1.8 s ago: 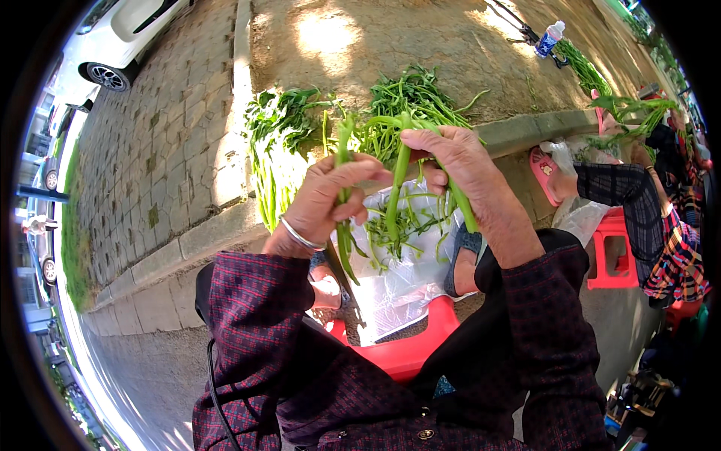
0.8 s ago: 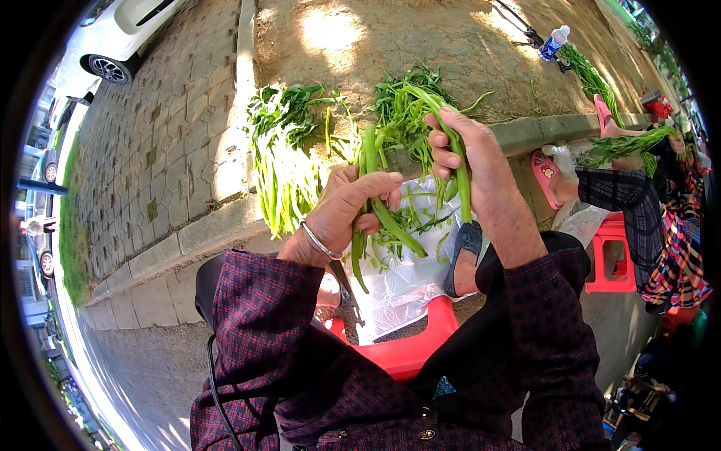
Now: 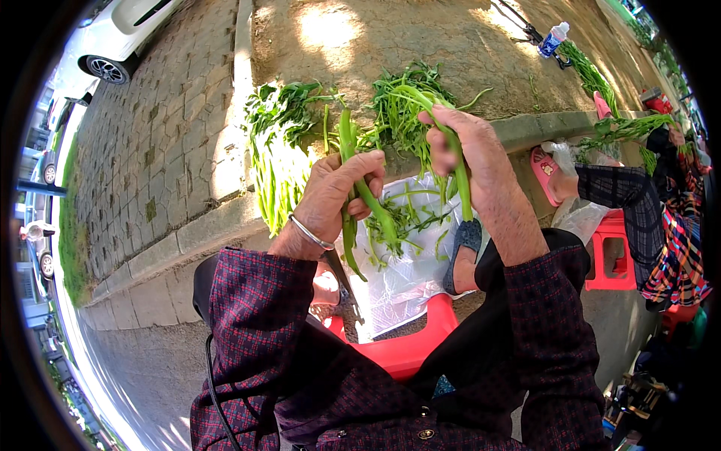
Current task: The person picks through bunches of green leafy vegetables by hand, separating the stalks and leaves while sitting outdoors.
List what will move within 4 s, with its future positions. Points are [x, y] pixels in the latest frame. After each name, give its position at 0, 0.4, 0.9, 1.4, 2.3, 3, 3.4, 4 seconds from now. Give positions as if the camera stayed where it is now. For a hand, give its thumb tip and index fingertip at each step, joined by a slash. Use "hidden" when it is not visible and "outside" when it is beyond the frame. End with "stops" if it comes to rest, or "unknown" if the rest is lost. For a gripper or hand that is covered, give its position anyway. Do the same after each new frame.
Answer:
bunch of green vegetable stalks: [349, 183] [342, 180] [346, 186] [322, 173] [292, 173] [266, 157] [267, 160] [284, 180]
bunch of leafy green stalks: [446, 133] [444, 134] [443, 134] [439, 125] [412, 191] [383, 205] [391, 209] [417, 210]
left hand: [373, 155]/[381, 174] [357, 147]/[369, 161] [362, 151]/[362, 171] [334, 130]/[351, 137] [300, 123]/[320, 133] [255, 124]/[285, 121] [258, 122]/[289, 121] [292, 126]/[312, 132]
right hand: [438, 107]/[427, 121] [433, 113]/[424, 123] [431, 118]/[428, 134] [421, 116]/[424, 129] [409, 208]/[416, 210] [367, 208]/[369, 209] [380, 215]/[384, 216] [407, 224]/[408, 228]

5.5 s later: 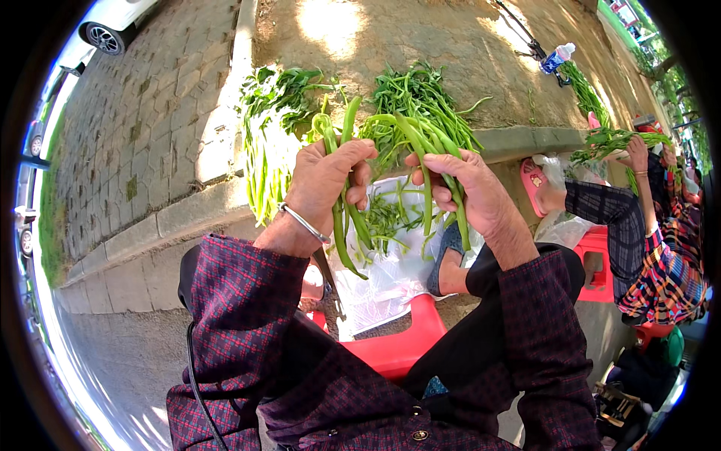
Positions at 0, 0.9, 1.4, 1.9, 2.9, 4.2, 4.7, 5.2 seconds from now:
bunch of green vegetable stalks: [341, 183] [367, 198] [366, 192] [363, 191] [374, 226] [358, 196] [301, 165] [299, 163]
bunch of leafy green stalks: [437, 152] [449, 151] [454, 147] [456, 140] [434, 202] [441, 164] [467, 128] [470, 130]
left hand: [368, 142]/[370, 156] [409, 172]/[410, 171] [404, 165]/[412, 164] [395, 169]/[400, 169] [411, 240]/[406, 238] [401, 195]/[398, 201] [321, 123]/[333, 131] [313, 115]/[323, 125]
right hand: [431, 159]/[413, 163] [433, 133]/[421, 144] [436, 130]/[425, 133] [438, 136]/[431, 140] [421, 232]/[420, 225] [425, 183]/[428, 187] [452, 120]/[444, 131] [455, 118]/[452, 129]

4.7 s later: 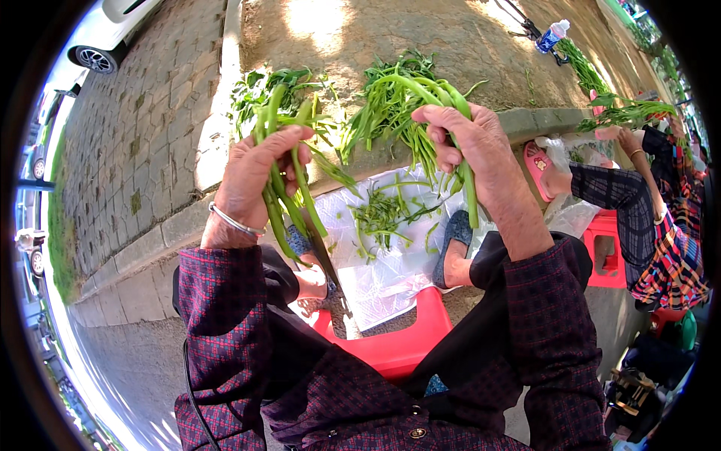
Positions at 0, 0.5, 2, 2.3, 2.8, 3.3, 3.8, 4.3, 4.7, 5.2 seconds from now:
bunch of green vegetable stalks: [278, 171] [277, 169] [330, 193] [326, 190] [336, 199] [344, 215] [354, 231] [356, 225] [357, 219] [353, 206]
bunch of leafy green stalks: [448, 115] [453, 117] [423, 130] [414, 147] [412, 166] [413, 190] [415, 207] [419, 200] [420, 194] [422, 170]
left hand: [294, 127]/[308, 133] [286, 119]/[298, 128] [368, 166]/[369, 175] [374, 176]/[374, 181] [382, 203]/[377, 207] [393, 227]/[392, 223] [395, 238]/[394, 242] [398, 227]/[393, 233] [397, 219]/[398, 225] [387, 188]/[397, 198]
right hand: [430, 108]/[424, 121] [435, 106]/[434, 118] [397, 137]/[402, 149] [389, 167]/[393, 177] [395, 198]/[405, 203] [396, 220]/[399, 227] [398, 236]/[399, 243] [404, 222]/[412, 234] [405, 215]/[413, 227] [403, 185]/[406, 204]

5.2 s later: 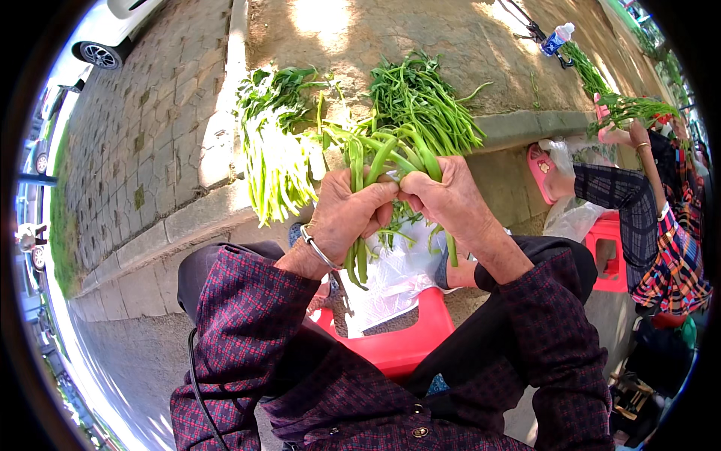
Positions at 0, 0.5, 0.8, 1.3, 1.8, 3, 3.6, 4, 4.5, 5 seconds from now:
bunch of green vegetable stalks: [359, 201] [347, 191] [352, 195] [357, 196] [362, 201] [353, 191] [351, 195] [354, 193] [366, 198] [346, 184]
bunch of leafy green stalks: [428, 167] [432, 140] [431, 148] [430, 154] [419, 185] [431, 147] [434, 143] [424, 161] [417, 184] [437, 140]
left hand: [393, 184]/[402, 194] [378, 163]/[385, 174] [377, 169]/[386, 174] [394, 182]/[396, 188] [392, 204]/[384, 215] [381, 168]/[388, 166] [387, 170]/[394, 177] [397, 185]/[395, 185] [393, 201]/[388, 207] [385, 166]/[389, 170]
right hand: [409, 181]/[412, 200] [416, 157]/[414, 174] [415, 165]/[411, 171] [413, 170]/[413, 166] [405, 199]/[413, 196] [410, 162]/[410, 170] [413, 160]/[411, 159] [403, 180]/[408, 176] [407, 200]/[416, 193] [416, 158]/[419, 166]

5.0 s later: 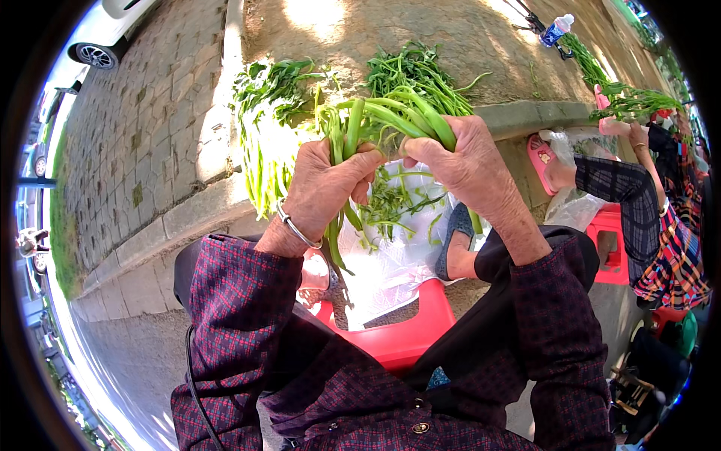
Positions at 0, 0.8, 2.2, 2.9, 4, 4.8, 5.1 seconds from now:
bunch of green vegetable stalks: [341, 175] [352, 186] [336, 173] [347, 182] [351, 185] [353, 178] [339, 174]
bunch of leafy green stalks: [434, 129] [426, 135] [432, 131] [430, 132] [418, 158] [425, 138] [434, 131]
left hand: [381, 155]/[385, 160] [389, 172]/[391, 171] [370, 145]/[378, 146] [384, 155]/[393, 161] [389, 183]/[385, 189] [391, 165]/[391, 172] [371, 147]/[375, 151]
right hand: [412, 147]/[415, 156] [406, 156]/[408, 153] [413, 153]/[414, 158] [407, 150]/[407, 155] [402, 181]/[411, 179] [405, 156]/[408, 165] [417, 153]/[418, 160]

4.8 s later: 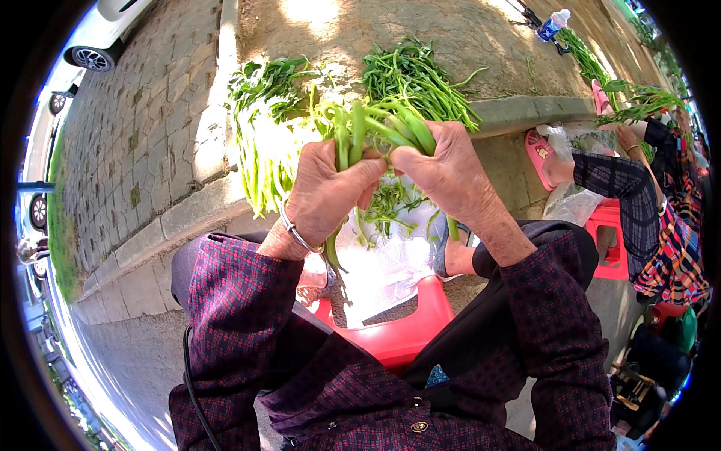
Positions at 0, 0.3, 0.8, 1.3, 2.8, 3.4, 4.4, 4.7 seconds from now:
bunch of green vegetable stalks: [346, 175] [332, 171] [342, 178] [343, 182] [345, 175] [359, 187] [357, 182] [293, 149]
bunch of leafy green stalks: [418, 133] [428, 126] [424, 133] [424, 132] [430, 126] [436, 147] [459, 124] [455, 117]
left hand: [383, 162]/[385, 169] [364, 144]/[368, 147] [383, 155]/[388, 154] [384, 169]/[386, 171] [384, 152]/[388, 156] [394, 174]/[394, 186] [365, 125]/[391, 129] [285, 82]/[320, 83]
right hand: [398, 152]/[401, 161] [410, 148]/[411, 156] [399, 151]/[401, 152] [404, 151]/[410, 152] [412, 142]/[413, 152] [427, 167]/[428, 170] [445, 110]/[427, 118] [442, 114]/[427, 114]

